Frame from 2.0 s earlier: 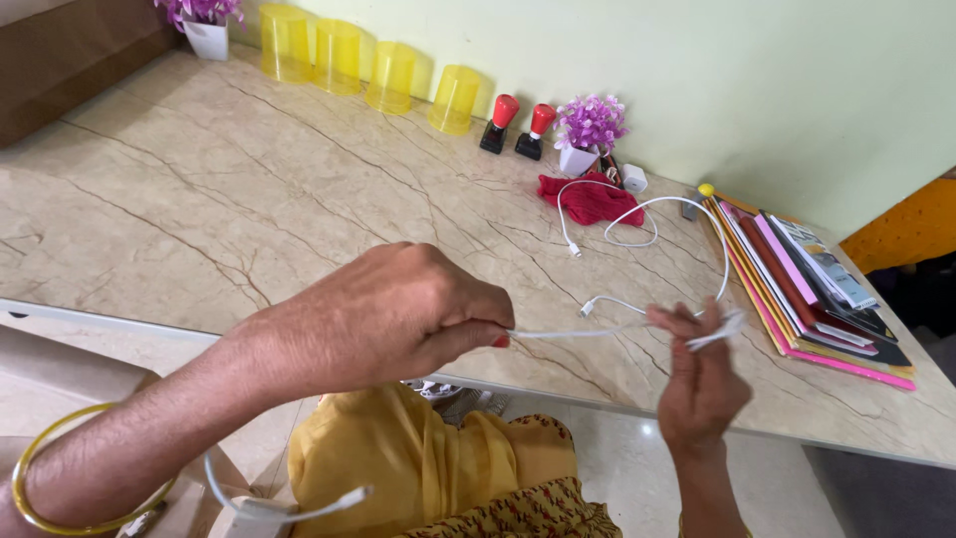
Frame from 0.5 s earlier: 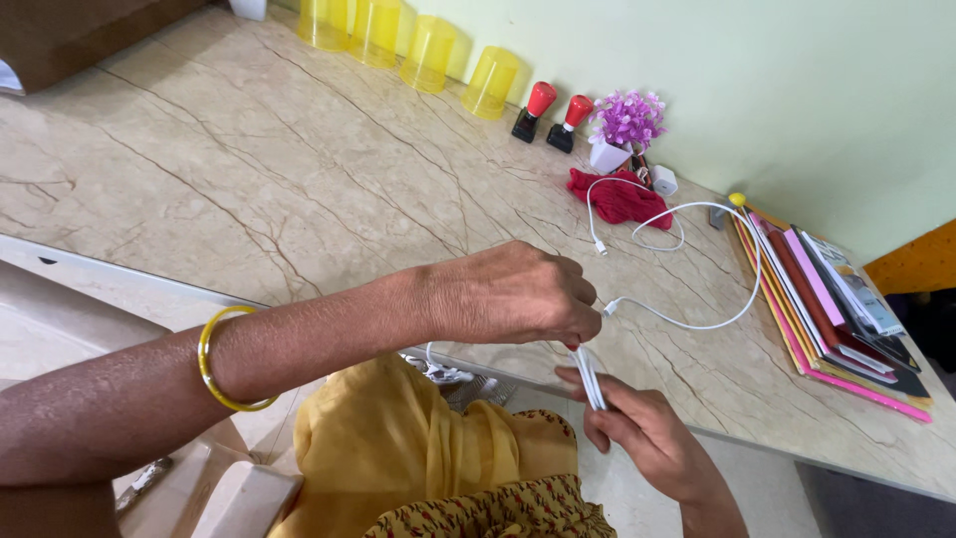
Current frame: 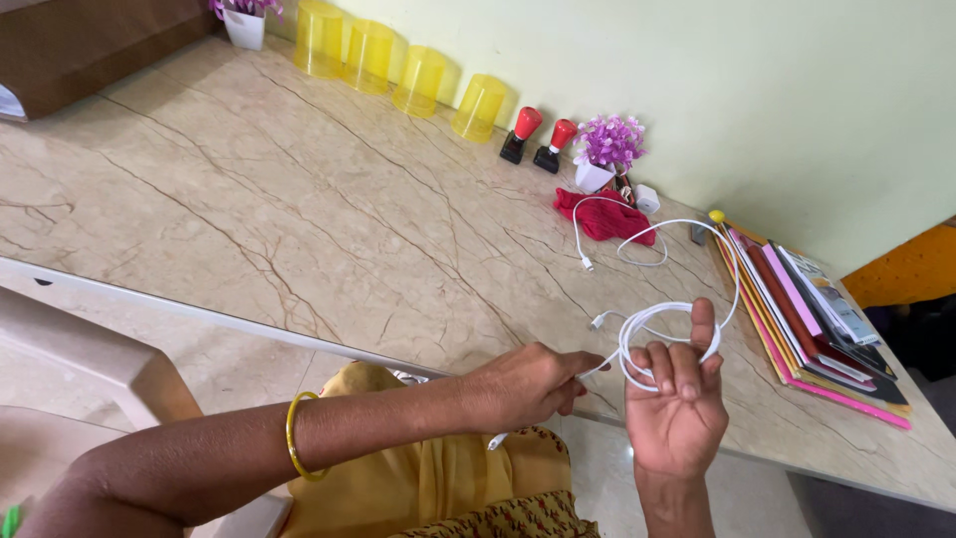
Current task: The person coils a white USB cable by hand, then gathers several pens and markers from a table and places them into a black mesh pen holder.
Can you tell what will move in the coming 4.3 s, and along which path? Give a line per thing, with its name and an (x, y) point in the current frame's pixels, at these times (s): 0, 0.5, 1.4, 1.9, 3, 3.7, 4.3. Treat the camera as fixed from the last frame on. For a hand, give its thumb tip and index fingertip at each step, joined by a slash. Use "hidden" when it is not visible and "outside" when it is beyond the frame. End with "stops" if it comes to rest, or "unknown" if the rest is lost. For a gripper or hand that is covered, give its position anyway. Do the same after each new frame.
white USB cable: (665, 344) (648, 336) (625, 333) (631, 333) (628, 385) (610, 366) (608, 365)
left hand: (578, 385)/(605, 354) (587, 347)/(612, 346) (619, 371)/(608, 344) (616, 344)/(615, 334) (622, 358)/(633, 342) (599, 338)/(606, 325) (609, 333)/(616, 338)
right hand: (721, 360)/(700, 304) (628, 348)/(647, 308) (609, 362)/(618, 317) (619, 352)/(623, 327) (666, 356)/(665, 343) (617, 376)/(619, 355) (645, 359)/(650, 344)

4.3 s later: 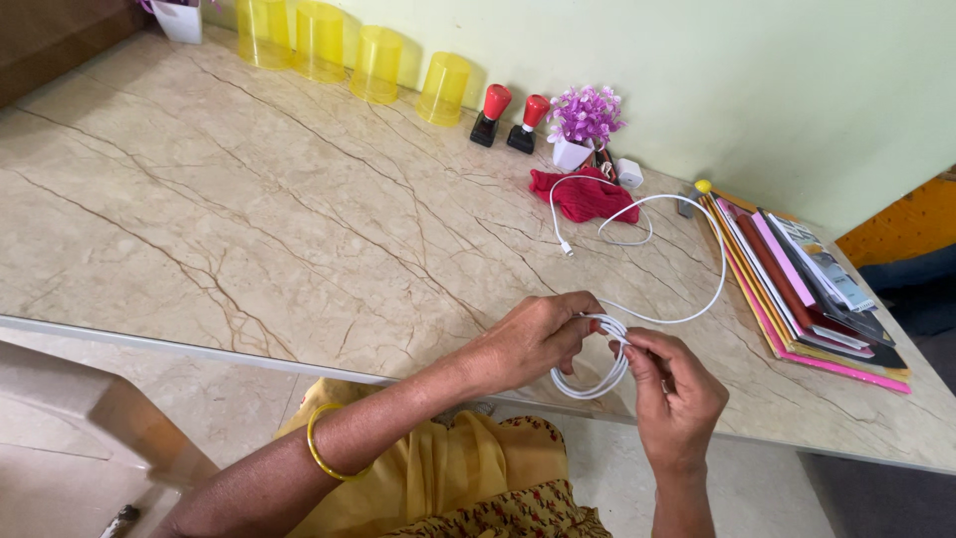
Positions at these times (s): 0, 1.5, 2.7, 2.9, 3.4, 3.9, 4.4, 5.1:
white USB cable: (592, 357) (510, 325) (454, 280) stops
white USB cable: (651, 236) (651, 236) (668, 293) (665, 292) (670, 318) (650, 309) (752, 277) (789, 248)
left hand: (590, 324)/(599, 328) (493, 310)/(490, 299) (652, 415)/(696, 381) (642, 432)/(661, 432) (689, 424)/(684, 431) (700, 398)/(677, 397) (759, 242)/(760, 232) (742, 255)/(742, 242)
right hand: (631, 348)/(635, 332) (639, 354)/(644, 319) (698, 412)/(699, 395) (723, 420)/(685, 420) (876, 467)/(839, 489) (784, 342)/(783, 324) (831, 309)/(790, 312) (793, 247)/(786, 236)

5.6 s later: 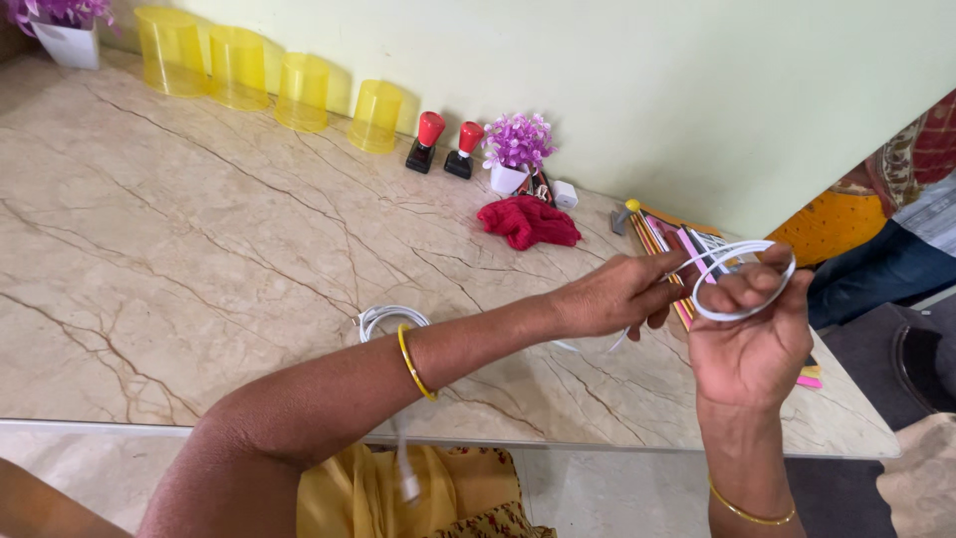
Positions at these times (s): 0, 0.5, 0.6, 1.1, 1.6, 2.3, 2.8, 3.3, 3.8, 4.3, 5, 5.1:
white USB cable: (735, 279) (710, 267) (691, 287) (676, 333) (785, 295) (700, 347) (708, 320) (654, 399) (681, 357) (665, 325) stops
left hand: (686, 288)/(691, 282) (662, 326)/(656, 318) (660, 298)/(665, 290) (684, 291)/(691, 295) (671, 322)/(668, 339) (612, 251)/(597, 257) (637, 349)/(642, 340) (648, 356)/(648, 349) (656, 326)/(659, 327) (641, 328)/(637, 318) (652, 334)/(651, 300) (652, 333)/(652, 280)
right hand: (808, 280)/(774, 271) (691, 277)/(688, 262) (679, 299)/(667, 288) (754, 308)/(694, 349) (850, 304)/(803, 297) (761, 364)/(738, 366) (676, 328)/(679, 313) (704, 408)/(661, 414) (738, 370)/(701, 371) (713, 340)/(686, 337) (710, 349)/(691, 355) (713, 352)/(692, 358)

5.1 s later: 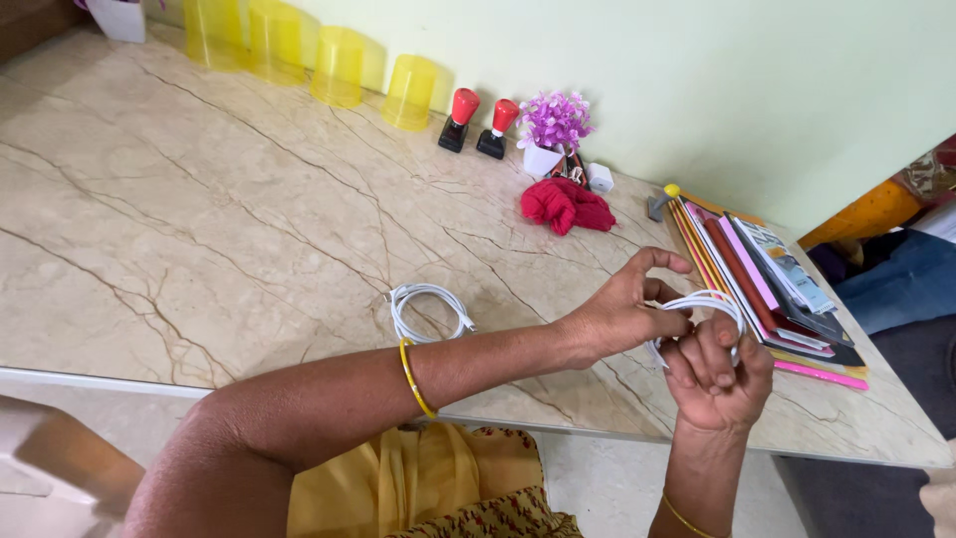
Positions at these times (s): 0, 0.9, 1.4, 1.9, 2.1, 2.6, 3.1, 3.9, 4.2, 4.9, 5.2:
white USB cable: (699, 317) (693, 332) (690, 331) (702, 328) (691, 335) (701, 330) (711, 319) (722, 321) (727, 322) (706, 319) (704, 307)
left hand: (686, 323)/(687, 268) (674, 323)/(664, 312) (673, 320)/(684, 298) (679, 330)/(665, 284) (667, 330)/(665, 293) (664, 335)/(665, 299) (664, 324)/(655, 311) (667, 314)/(672, 310) (657, 328)/(653, 318) (664, 322)/(663, 320) (661, 310)/(659, 298)
right hand: (750, 346)/(726, 351) (713, 374)/(691, 369) (717, 372)/(695, 370) (752, 361)/(723, 366) (745, 360)/(719, 369) (753, 366)/(722, 370) (754, 348)/(724, 349) (774, 349)/(749, 358) (781, 355)/(752, 365) (755, 349)/(721, 353) (750, 324)/(725, 321)

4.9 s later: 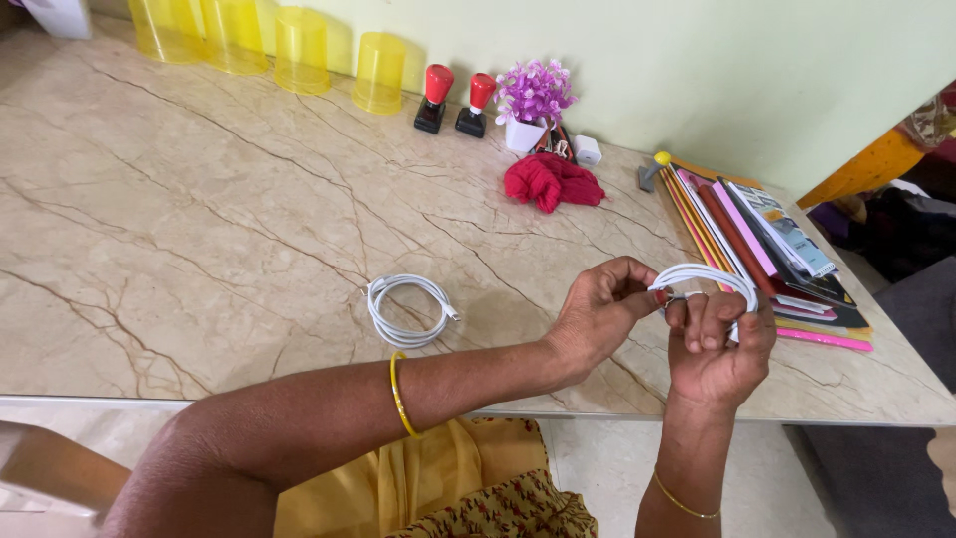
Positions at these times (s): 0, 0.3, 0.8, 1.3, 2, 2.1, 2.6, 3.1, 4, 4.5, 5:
white USB cable: (409, 309) (409, 309) (409, 309) (409, 309) (442, 332) (443, 332) (599, 189) (620, 137) (620, 153) stops
white USB cable: (705, 290) (701, 278) (663, 287) (587, 319) (448, 322) (450, 323) (603, 186) (623, 134) (621, 147) stops
red cloth: (551, 182) (551, 182) (551, 182) (551, 182) (551, 182) (551, 182) (551, 182) (546, 173) (552, 168) (589, 260) (554, 259)
left hand: (661, 294)/(661, 292) (657, 282)/(655, 269) (646, 289)/(652, 252) (453, 277)/(414, 247) (445, 298)/(440, 252) (443, 298)/(439, 246) (580, 163)/(566, 139) (583, 229)/(576, 211) (586, 225)/(587, 206) (571, 298)/(580, 294) (515, 289)/(523, 270)
right hand: (757, 319)/(722, 324) (751, 293)/(725, 290) (686, 280)/(691, 259) (607, 288)/(597, 270) (455, 302)/(452, 277) (462, 299)/(457, 285) (608, 167)/(612, 153) (625, 125)/(626, 121) (629, 137)/(630, 116) (559, 240)/(541, 217) (622, 206)/(630, 186)

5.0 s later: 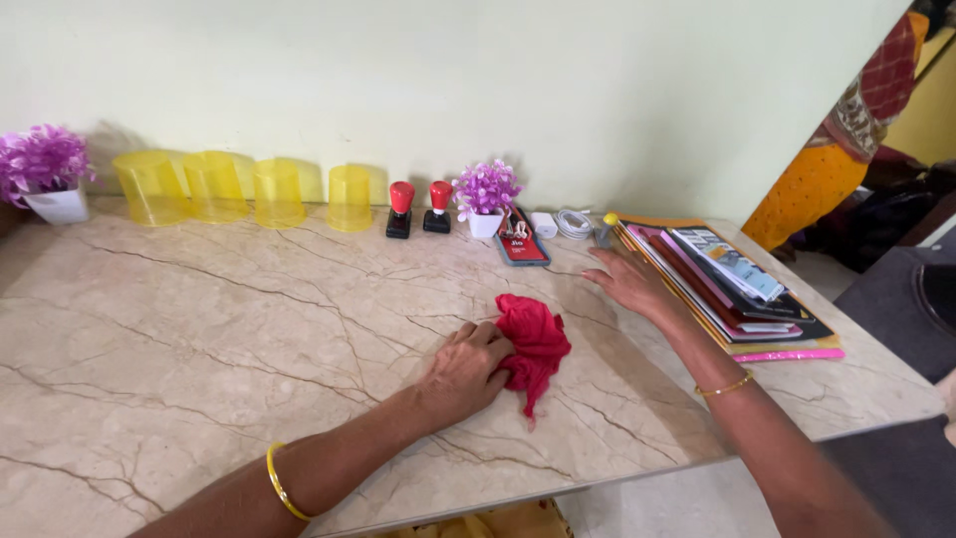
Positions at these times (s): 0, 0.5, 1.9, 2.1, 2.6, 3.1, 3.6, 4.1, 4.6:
red cloth: (532, 347) (534, 351) (461, 351) (416, 403) outside outside outside outside outside
left hand: (505, 375)/(509, 355) (504, 382)/(509, 358) (448, 411)/(458, 371) (452, 532)/(455, 489) outside outside outside outside outside
right hand: (587, 271)/(591, 250) (590, 247)/(597, 233) (473, 418)/(456, 351) (458, 503)/(426, 439) outside outside outside outside outside

